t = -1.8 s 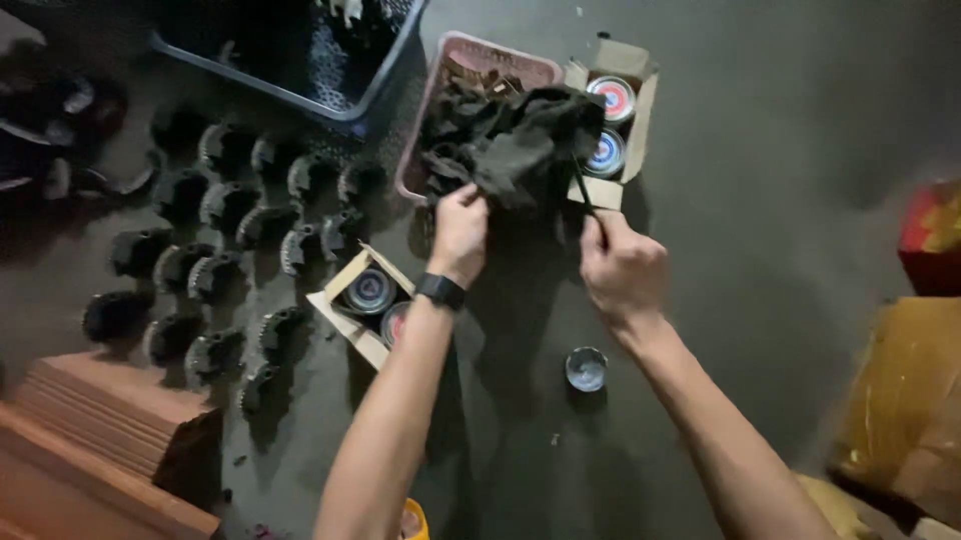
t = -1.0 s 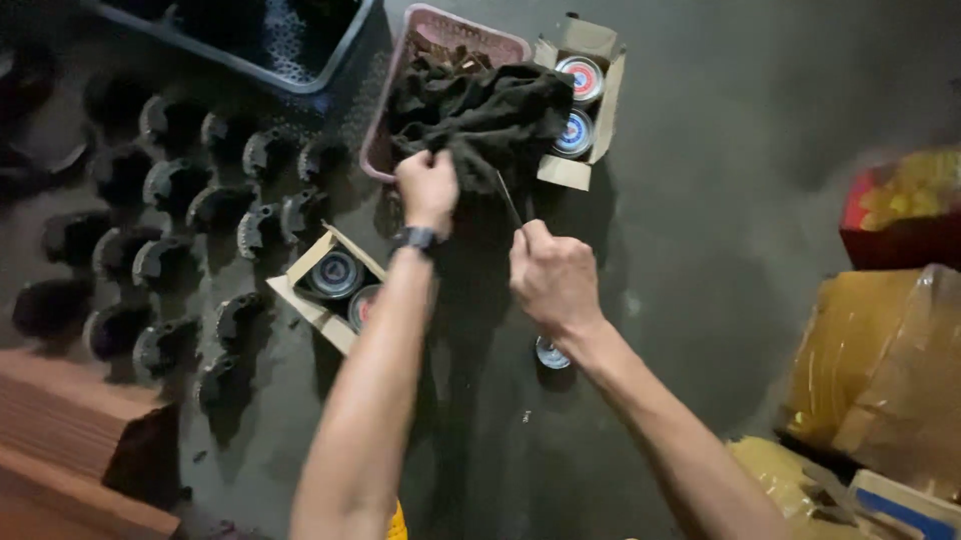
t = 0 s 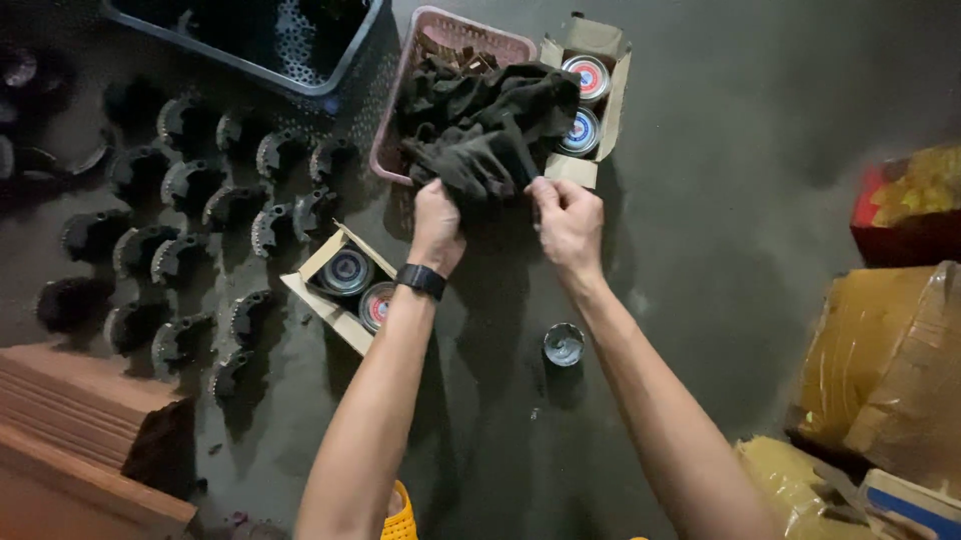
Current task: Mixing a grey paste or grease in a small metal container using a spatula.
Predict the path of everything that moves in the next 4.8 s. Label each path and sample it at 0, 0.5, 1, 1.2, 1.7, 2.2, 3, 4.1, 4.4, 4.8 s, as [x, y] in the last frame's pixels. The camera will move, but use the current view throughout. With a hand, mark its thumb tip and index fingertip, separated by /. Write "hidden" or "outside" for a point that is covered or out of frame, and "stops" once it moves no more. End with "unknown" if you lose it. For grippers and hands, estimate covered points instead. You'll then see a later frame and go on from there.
dark cloth rag: [485, 126] [491, 129] [493, 131] [495, 128] [491, 131] [496, 124] [495, 121] [514, 131] stops
thin metal spatula: [526, 159] [527, 201] [511, 161] [512, 218] [520, 180] [548, 231] [595, 276] [609, 322] [675, 353] [594, 456]
red-labelled can of white paste: [380, 307] [380, 307] [380, 307] [380, 307] [380, 307] [380, 307] [380, 307] [426, 302] [522, 335] [561, 392]
round can lid with red label: [380, 306] [380, 306] [380, 306] [380, 306] [380, 306] [380, 306] [380, 306] [406, 300] [514, 314] [588, 394]
left hand: [450, 177]/[468, 170] [491, 157]/[497, 169] [507, 184]/[519, 183] [467, 174]/[476, 180] [495, 173]/[506, 169] [442, 125]/[445, 129] [445, 143]/[439, 144] [398, 330]/[401, 233] [531, 369]/[516, 300] [567, 433]/[576, 351]
right hand: [539, 179]/[528, 196] [533, 209]/[530, 222] [526, 188]/[526, 195] [517, 227]/[518, 243] [521, 188]/[519, 193] [578, 261]/[566, 274] [616, 306]/[602, 321] [594, 357]/[592, 350] [649, 342]/[649, 324] [629, 434]/[604, 398]

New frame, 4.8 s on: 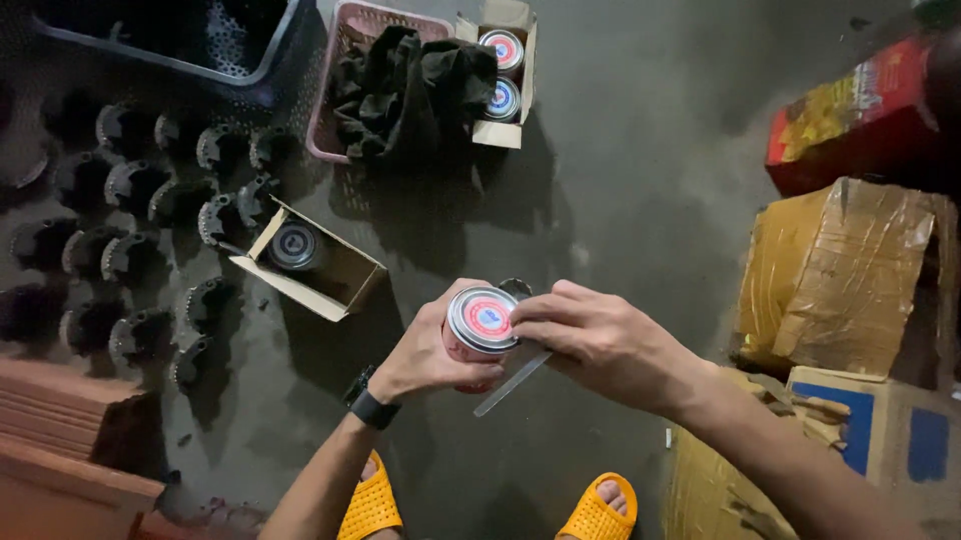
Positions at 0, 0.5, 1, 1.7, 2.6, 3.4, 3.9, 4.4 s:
thin metal spatula: [514, 382] [523, 338] [471, 298] [635, 300] [654, 307] [576, 302] [534, 348] [515, 343]
red-labelled can of white paste: [478, 330] [487, 325] [484, 301] [451, 347] [456, 347] [449, 332] [468, 339] [424, 334]
round can lid with red label: [485, 318] [502, 311] [503, 280] [598, 311] stops
left hand: [498, 373]/[501, 300] [507, 359]/[492, 292] [513, 333]/[488, 279] [461, 386]/[452, 311] [469, 384]/[457, 317] [489, 364]/[442, 289] [490, 380]/[453, 305] [450, 351]/[420, 299]
right hand: [545, 361]/[515, 329] [513, 358]/[511, 331] [509, 324]/[522, 302] [621, 322]/[623, 320] [629, 326]/[632, 325] [615, 326]/[609, 304] [579, 366]/[575, 346] [562, 361]/[562, 339]

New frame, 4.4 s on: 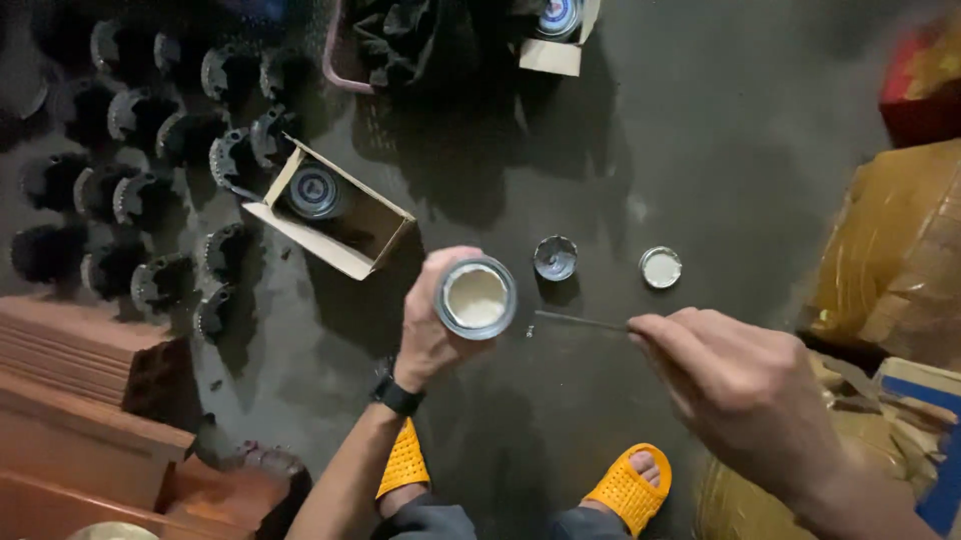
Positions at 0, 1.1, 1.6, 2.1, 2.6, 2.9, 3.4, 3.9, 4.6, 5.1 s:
thin metal spatula: [586, 322] [550, 332] [537, 327] [551, 318] [557, 310] [555, 309] [544, 310] [541, 309] [575, 327] [609, 293]
red-labelled can of white paste: [475, 297] [511, 302] [511, 299] [504, 293] [502, 293] [503, 297] [501, 295] [498, 293] [492, 293] [477, 236]
left hand: [502, 313]/[472, 257] [525, 310]/[511, 265] [528, 303]/[500, 261] [532, 306]/[484, 248] [531, 308]/[481, 249] [528, 306]/[483, 252] [530, 309]/[480, 253] [519, 307]/[479, 254] [521, 313]/[479, 249] [488, 257]/[458, 210]
right hand: [643, 349]/[646, 324] [570, 332]/[569, 345] [569, 333]/[560, 350] [566, 344]/[563, 329] [571, 340]/[566, 302] [572, 327]/[566, 322] [560, 332]/[552, 320] [562, 324]/[550, 326] [593, 346]/[581, 340] [622, 315]/[619, 303]

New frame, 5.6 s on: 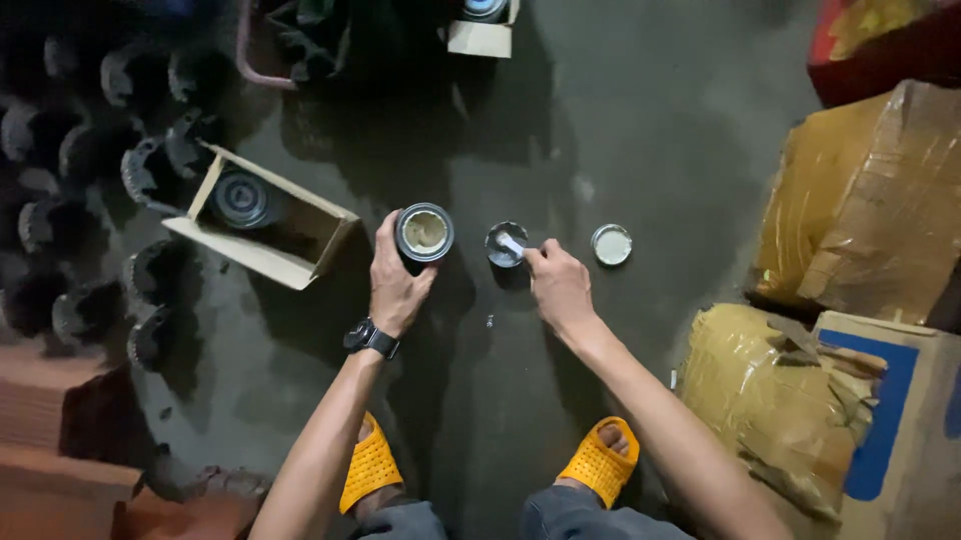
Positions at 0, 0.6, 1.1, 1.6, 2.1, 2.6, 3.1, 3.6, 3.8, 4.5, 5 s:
thin metal spatula: [518, 249] [513, 279] [513, 279] [513, 279] [513, 279] hidden hidden hidden hidden [533, 266] [516, 258]
red-labelled can of white paste: [423, 234] [427, 240] [438, 241] [429, 251] [434, 248] [401, 229] [302, 226] [315, 224] stops
round can lid with red label: [611, 245] [613, 245] [501, 218] [426, 248] [432, 246] [415, 225] [300, 222] [314, 222] stops
small metal mixing cup: [506, 245] [506, 245] [506, 245] [506, 245] [506, 245] [506, 245] [506, 245] [506, 245] [506, 245] [515, 246] [495, 263]
left hand: [432, 261]/[398, 210] [456, 264]/[395, 211] [428, 265]/[395, 230] [414, 250]/[404, 242] [421, 252]/[408, 242] [241, 225]/[169, 199] [244, 228]/[229, 207] [231, 231]/[216, 219] [234, 233]/[228, 236] [511, 277]/[505, 204] [498, 305]/[474, 238]
right hand: [532, 265]/[525, 255] [601, 272]/[625, 207] [510, 250]/[523, 207] [445, 244]/[454, 210] [438, 245]/[445, 200] [409, 274]/[403, 178] [322, 263]/[283, 218] [353, 243]/[325, 200] [445, 225]/[433, 183] [552, 297]/[569, 248] [586, 297]/[566, 275]

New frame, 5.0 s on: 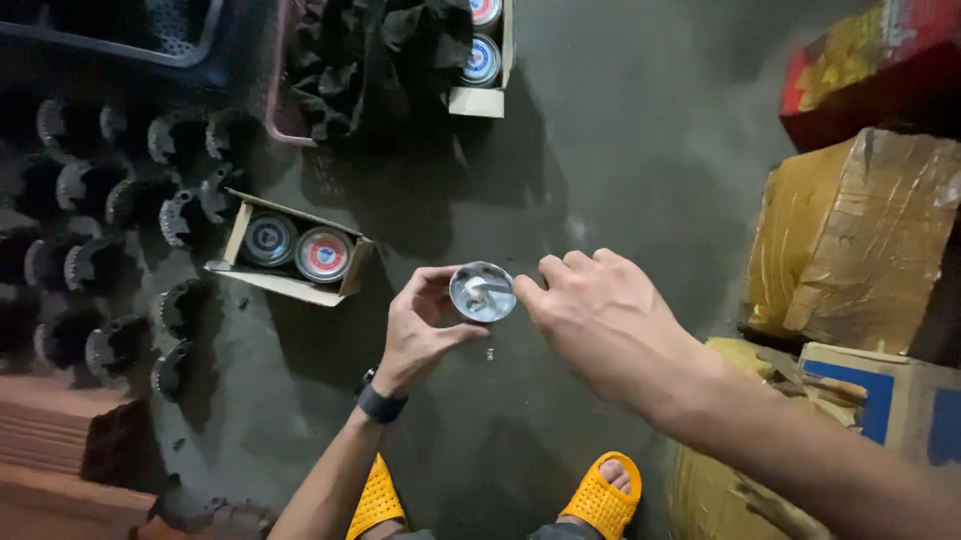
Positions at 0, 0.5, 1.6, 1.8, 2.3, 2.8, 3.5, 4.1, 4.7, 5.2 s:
thin metal spatula: [508, 293] [501, 338] [506, 334] [494, 354] [512, 346] [506, 336] [522, 343] [506, 330] [510, 342] [504, 365]
small metal mixing cup: [482, 293] [466, 336] [479, 342] [484, 348] [480, 349] [490, 352] stops
left hand: [485, 332]/[463, 270] [417, 290]/[483, 308] [440, 295]/[497, 307] [450, 301]/[506, 315] [442, 300]/[500, 319] [456, 304]/[508, 320] [451, 304]/[504, 325] [454, 304]/[507, 325] [465, 308]/[515, 329] [459, 306]/[508, 319]
right hand: [563, 321]/[545, 302] [551, 382]/[537, 364] [536, 368]/[533, 350] [521, 388]/[517, 373] [536, 393]/[538, 385] [529, 372]/[530, 360] [541, 389]/[547, 379] [538, 378]/[536, 366] [535, 372]/[533, 363] [545, 393]/[533, 374]

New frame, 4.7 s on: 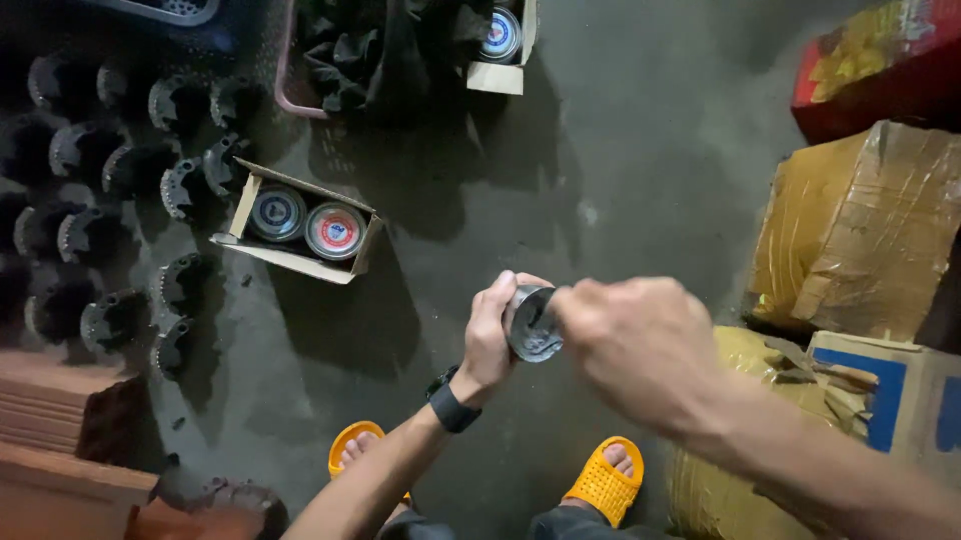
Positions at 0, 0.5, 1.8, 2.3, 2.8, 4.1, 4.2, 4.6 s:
thin metal spatula: [544, 310] [535, 333] [564, 340] [536, 330] [533, 337] [563, 325] [552, 338] [522, 317]
left hand: [503, 274]/[550, 297] [496, 273]/[543, 288] [517, 302]/[536, 288] [493, 281]/[539, 286] [494, 291]/[526, 281] [501, 278]/[539, 285] [494, 286]/[532, 275] [499, 269]/[541, 287]
right hand: [581, 335]/[578, 327] [589, 357]/[577, 338] [583, 337]/[587, 348] [580, 354]/[577, 332] [552, 338]/[552, 338] [577, 334]/[587, 339] [571, 342]/[570, 353] [557, 359]/[556, 343]

